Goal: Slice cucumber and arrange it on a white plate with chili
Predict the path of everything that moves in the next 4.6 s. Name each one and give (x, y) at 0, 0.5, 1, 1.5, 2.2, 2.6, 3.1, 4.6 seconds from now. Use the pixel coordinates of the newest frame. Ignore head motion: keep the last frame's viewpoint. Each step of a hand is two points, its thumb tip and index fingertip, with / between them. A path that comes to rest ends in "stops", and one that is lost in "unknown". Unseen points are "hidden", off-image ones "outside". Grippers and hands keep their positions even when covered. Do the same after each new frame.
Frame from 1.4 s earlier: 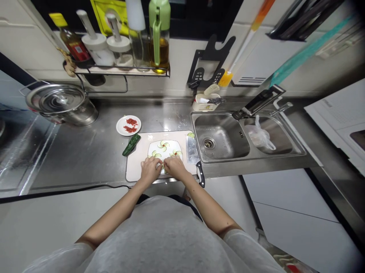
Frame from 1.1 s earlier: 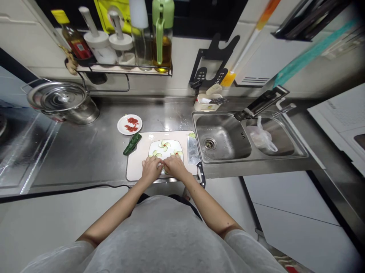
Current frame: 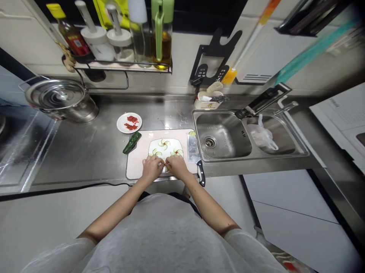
small red chili piece: hidden hidden hidden hidden hidden hidden (132, 119) (152, 144)
left hand: (164, 163)/(164, 164) (163, 163)/(163, 163) (147, 149)/(147, 147) (128, 126)/(129, 126) (133, 117)/(135, 118) (135, 119)/(136, 120) (135, 117)/(134, 117) (151, 149)/(153, 144)
right hand: (166, 162)/(168, 163) (167, 161)/(168, 162) (175, 155)/(174, 156) (176, 153)/(174, 154) (176, 151)/(175, 152) (177, 150)/(175, 152) (175, 151)/(173, 152) (158, 148)/(159, 150)

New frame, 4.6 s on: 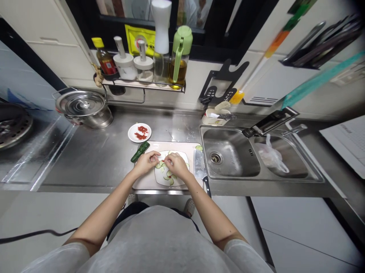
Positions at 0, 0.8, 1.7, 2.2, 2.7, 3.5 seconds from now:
small red chili piece: (160, 156) (162, 164) (162, 166) stops
left hand: (159, 161)/(160, 156) (160, 164)/(160, 161) (159, 162)/(159, 159) (151, 170)/(149, 167) (158, 177)/(155, 172) (156, 181)/(154, 172)
right hand: (166, 160)/(165, 162) (164, 163)/(164, 166) (165, 163)/(166, 164) (202, 168)/(200, 166) (187, 178)/(189, 171) (190, 180)/(189, 174)

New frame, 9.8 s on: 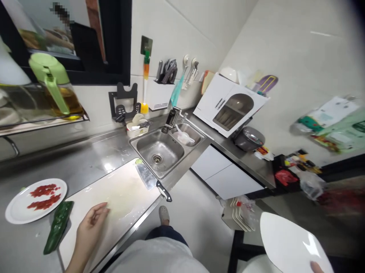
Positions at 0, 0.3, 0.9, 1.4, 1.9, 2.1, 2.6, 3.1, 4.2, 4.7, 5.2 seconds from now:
white square plate: hidden (266, 229) (193, 162) (136, 152) (116, 155) stops
dark green cucumber: (58, 227) (58, 227) (58, 227) (58, 227) (58, 227) (58, 227) (58, 227) (58, 227) (62, 213) (86, 215) (99, 216)
black-handled cleaver: (153, 181) (153, 181) (153, 181) (153, 181) (153, 181) (153, 181) (153, 181) (153, 181) (150, 177) (150, 179) (142, 180)
left hand: (108, 208)/(106, 203) (112, 209)/(109, 205) (117, 210)/(114, 207) (99, 229)/(96, 227) (94, 235)/(90, 235) (93, 237)/(90, 237) (94, 236)/(90, 236) (95, 236)/(92, 235) (69, 213)/(53, 207) (91, 216)/(82, 206) (106, 219)/(99, 207)

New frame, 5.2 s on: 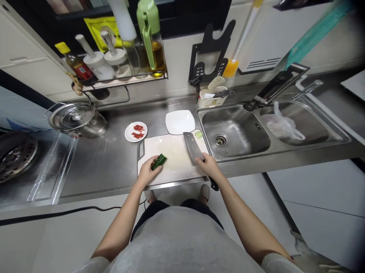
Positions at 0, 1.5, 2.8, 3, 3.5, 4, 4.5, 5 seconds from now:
black-handled cleaver: (196, 155) (170, 162) (169, 161) (170, 162) (168, 161) (168, 159) (181, 162) (186, 158)
round cucumber slice: hidden hidden hidden hidden hidden hidden (169, 157) (161, 147)
left hand: (161, 166)/(159, 156) (160, 165)/(162, 160) (159, 164)/(162, 158) (159, 165)/(162, 159) (159, 164)/(162, 158) (160, 164)/(161, 158) (169, 165)/(169, 158) (158, 147)/(159, 148)
right hand: (196, 158)/(198, 159) (181, 170)/(178, 170) (179, 167)/(175, 168) (177, 167)/(175, 169) (175, 167)/(172, 168) (177, 166)/(174, 166) (185, 167)/(183, 160) (193, 164)/(193, 157)

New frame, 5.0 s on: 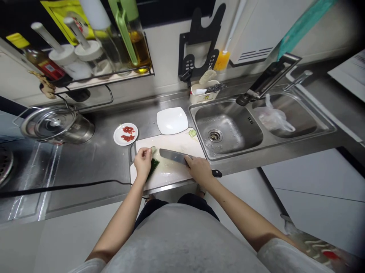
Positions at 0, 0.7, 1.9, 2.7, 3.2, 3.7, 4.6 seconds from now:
black-handled cleaver: (180, 159) (181, 158) (165, 166) (161, 164) stops
round cucumber slice: (153, 149) (147, 146) stops
left hand: (150, 150)/(150, 151) (144, 143)/(143, 145) (153, 165)/(154, 162) stops
right hand: (187, 165)/(187, 158) (187, 165)/(189, 161) (173, 173)/(172, 173) (172, 172)/(170, 172) (168, 171)/(168, 171) (170, 169)/(168, 171) (171, 168)/(169, 170)

